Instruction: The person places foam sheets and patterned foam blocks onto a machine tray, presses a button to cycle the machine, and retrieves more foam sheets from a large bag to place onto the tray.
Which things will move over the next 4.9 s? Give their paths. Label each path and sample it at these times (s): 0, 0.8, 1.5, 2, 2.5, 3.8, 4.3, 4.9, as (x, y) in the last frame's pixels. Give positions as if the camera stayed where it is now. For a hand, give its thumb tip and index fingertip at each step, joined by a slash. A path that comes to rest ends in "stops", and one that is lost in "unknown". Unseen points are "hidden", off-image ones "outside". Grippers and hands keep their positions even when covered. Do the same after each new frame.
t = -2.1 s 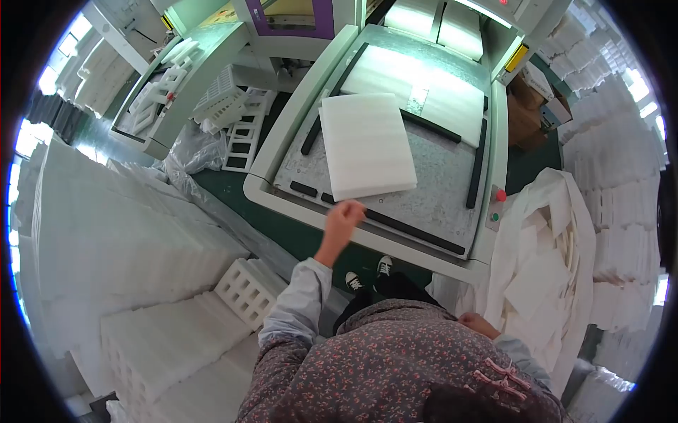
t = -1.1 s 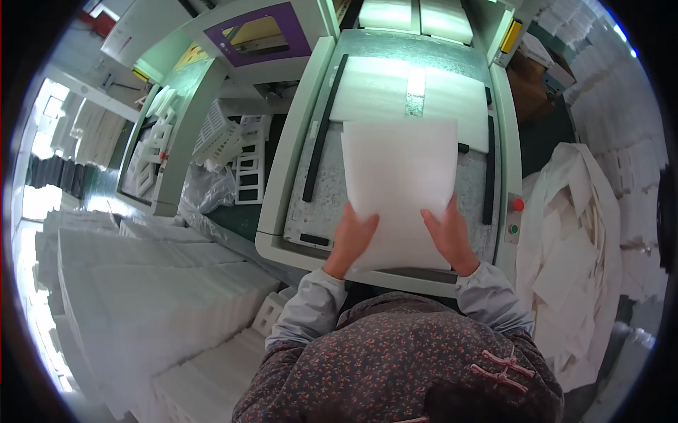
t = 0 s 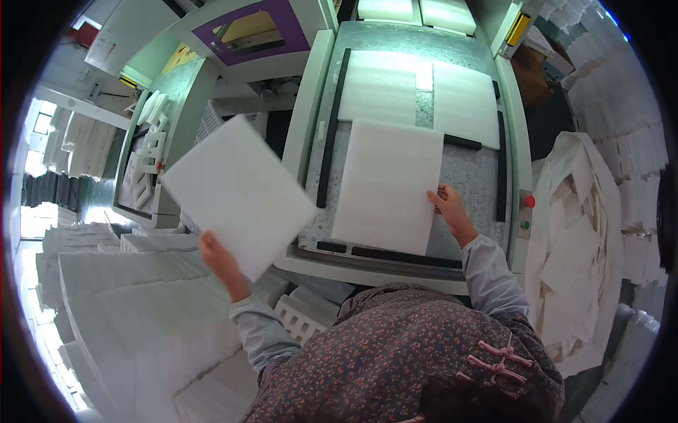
plain white foam sheet: (389, 186) (366, 188) (367, 193) (359, 178) stops
plain white foam sheet: (238, 197) (241, 193) (241, 201) (403, 187) (457, 203) (464, 217) stops
left hand: (208, 235)/(211, 231) (210, 246)/(215, 236) (210, 258)/(219, 250) (357, 200)/(357, 195) (437, 207)/(431, 186) (236, 344)/(229, 342) (145, 392)/(147, 385) (138, 393)/(141, 378)
right hand: (431, 195)/(431, 188) (404, 198)/(411, 175) (404, 210)/(398, 191) (463, 216)/(458, 210) (492, 234)/(502, 220) (421, 212)/(413, 200) (241, 313)/(224, 297) (138, 352)/(123, 324)

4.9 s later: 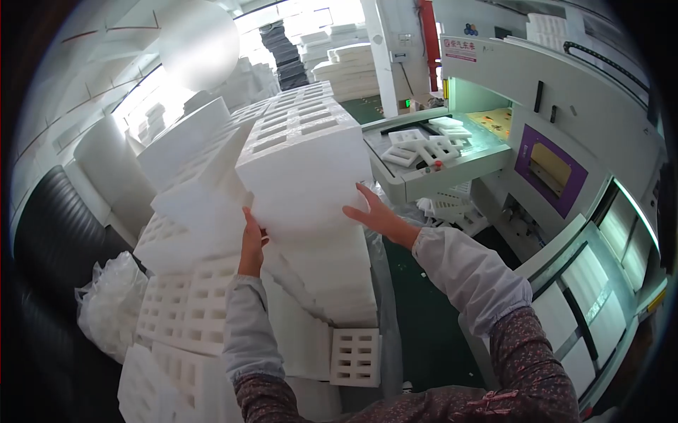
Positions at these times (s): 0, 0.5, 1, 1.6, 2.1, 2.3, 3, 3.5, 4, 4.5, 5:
white foam block with eight slots: (297, 129) (291, 147) (480, 264) (585, 330) (597, 303) (615, 270) (597, 271) (591, 274) stops
white foam block with eight slots: (302, 178) (300, 197) (440, 272) (546, 329) (560, 300) (570, 281) (512, 235) (519, 237) (519, 238) (545, 226) (577, 229)
white foam block with eight slots: (305, 199) (306, 222) hidden hidden (542, 303) (531, 278) hidden hidden hidden (542, 279) (555, 276)
white foam block with eight slots: (309, 219) (314, 245) hidden hidden (540, 306) (526, 292) hidden hidden hidden hidden hidden
left hand: (247, 210)/(261, 213) (276, 256)/(273, 242) (395, 324)/(391, 305) (510, 350)/(508, 323) (528, 317)/(526, 295) (523, 300)/(520, 284) (475, 278)/(477, 267) (481, 274)/(488, 264) (481, 275)/(486, 266) (519, 269)/(518, 255) (548, 265)/(551, 259)
right hand: (346, 212)/(357, 186) (376, 246)/(382, 207) (530, 339)/(532, 317) (599, 360)/(596, 346) (604, 343)/(606, 328) (617, 323)/(614, 315) (596, 300)/(596, 301) (590, 303)/(592, 305) stops

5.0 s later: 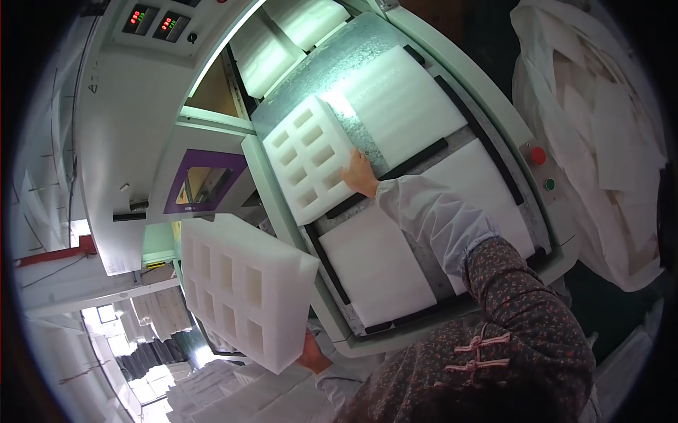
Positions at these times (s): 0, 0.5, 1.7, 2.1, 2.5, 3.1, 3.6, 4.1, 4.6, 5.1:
white foam block with eight slots: (233, 291) (271, 284) (411, 82) (395, 93) (394, 93) (390, 90) (394, 94) stops
white foam block with eight slots: (297, 301) hidden (321, 340) stops
left hand: (282, 344)/(276, 329) (301, 350)/(295, 339) (313, 384)/(308, 376) (369, 160)/(358, 150) (373, 127)/(363, 126) (375, 129)/(362, 127) (288, 159)/(266, 156) (289, 187)/(279, 181) stops
right hand: (343, 168)/(352, 155) (324, 215)/(326, 185) (463, 104)/(463, 98) (438, 104)/(436, 87) (439, 104)/(429, 81) (402, 108)/(389, 94) (353, 110)/(343, 96) (315, 122)/(326, 114) (317, 123)/(330, 117) (316, 122)/(330, 121)

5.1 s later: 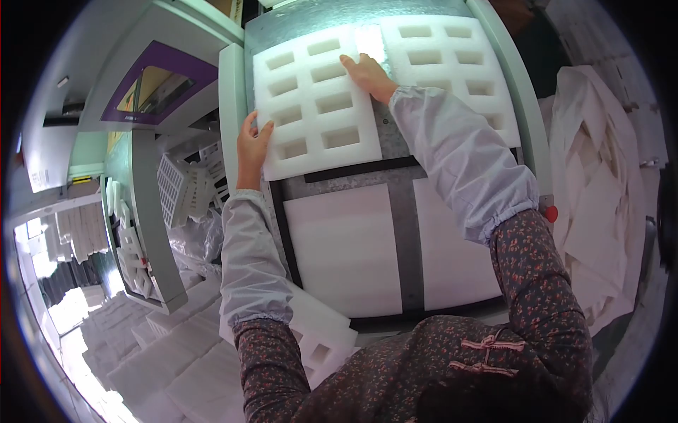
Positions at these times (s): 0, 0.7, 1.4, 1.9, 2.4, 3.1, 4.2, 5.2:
white foam block with eight slots: (312, 336) (312, 336) (276, 342) (322, 303) (342, 274) (337, 271) (340, 261) (340, 261)
white foam block with eight slots: (314, 378) (314, 378) (252, 267) (272, 325) (269, 315) (249, 336) (478, 256) (473, 248)
left hand: (271, 128)/(259, 116) (255, 136)/(237, 129) (267, 359)/(268, 353) (264, 352)/(247, 344) (268, 353)/(262, 347) (261, 369)/(258, 362) (440, 290)/(422, 266) (434, 276)/(415, 256)
right hand: (346, 59)/(358, 65) (346, 59)/(362, 61) (317, 337)/(312, 304) (398, 329)/(396, 293) (403, 305)/(402, 279) (385, 307)/(389, 281) (512, 296)/(520, 272) (510, 295)/(507, 287)

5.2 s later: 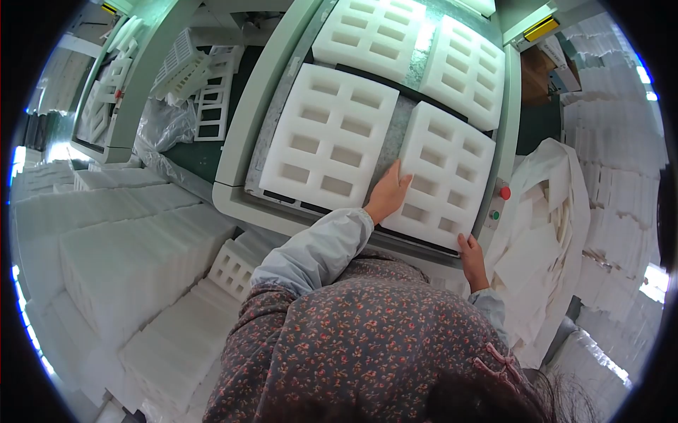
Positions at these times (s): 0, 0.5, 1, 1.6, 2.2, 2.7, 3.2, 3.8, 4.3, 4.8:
white foam block with eight slots: (373, 29) (373, 29) (373, 29) (373, 29) (373, 29) (381, 24) (386, 23) stops
left hand: (408, 179)/(396, 161) (396, 178)/(382, 153) (274, 170)/(262, 158) (279, 172)/(270, 160) (291, 76)/(282, 58) (352, 41)/(351, 26) (388, 24)/(389, 10) (446, 47)/(443, 37) (406, 117)/(409, 90) (418, 169)/(412, 154)
right hand: (461, 238)/(457, 235) (485, 207)/(491, 197) (371, 144)/(370, 145) (369, 144)/(370, 148) (412, 77)/(419, 74) (406, 36)/(410, 45) (448, 45)/(458, 31) (469, 79)/(472, 67) (499, 130)/(513, 118) (470, 227)/(469, 224)

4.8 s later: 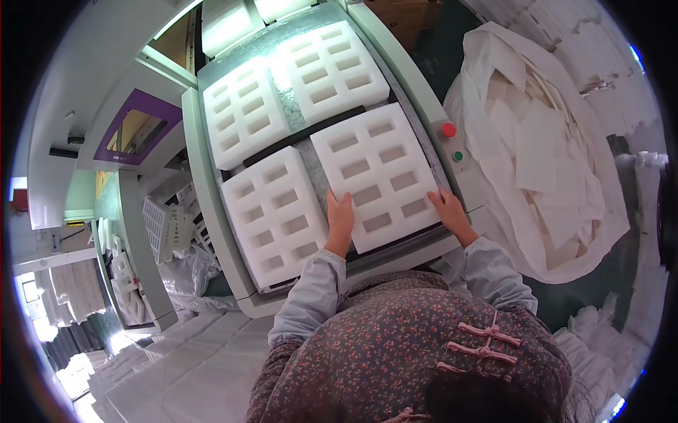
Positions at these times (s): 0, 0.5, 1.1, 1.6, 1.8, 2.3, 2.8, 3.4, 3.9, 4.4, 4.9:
white foam block with eight slots: (275, 217) (275, 217) (280, 217) (261, 244) stops
left hand: (346, 193)/(336, 183) (340, 202)/(320, 192) (266, 253)/(246, 244) (218, 317)/(188, 285) outside outside outside outside outside outside (274, 343)/(263, 344)
right hand: (431, 196)/(433, 190) (422, 181)/(426, 159) (295, 195)/(300, 185) (395, 167)/(391, 145) (461, 171)/(459, 158) (463, 172)/(460, 161) (484, 249)/(483, 245) (471, 289)/(471, 285) (474, 284)/(474, 281) (476, 279)/(476, 277) (475, 277)/(475, 275)

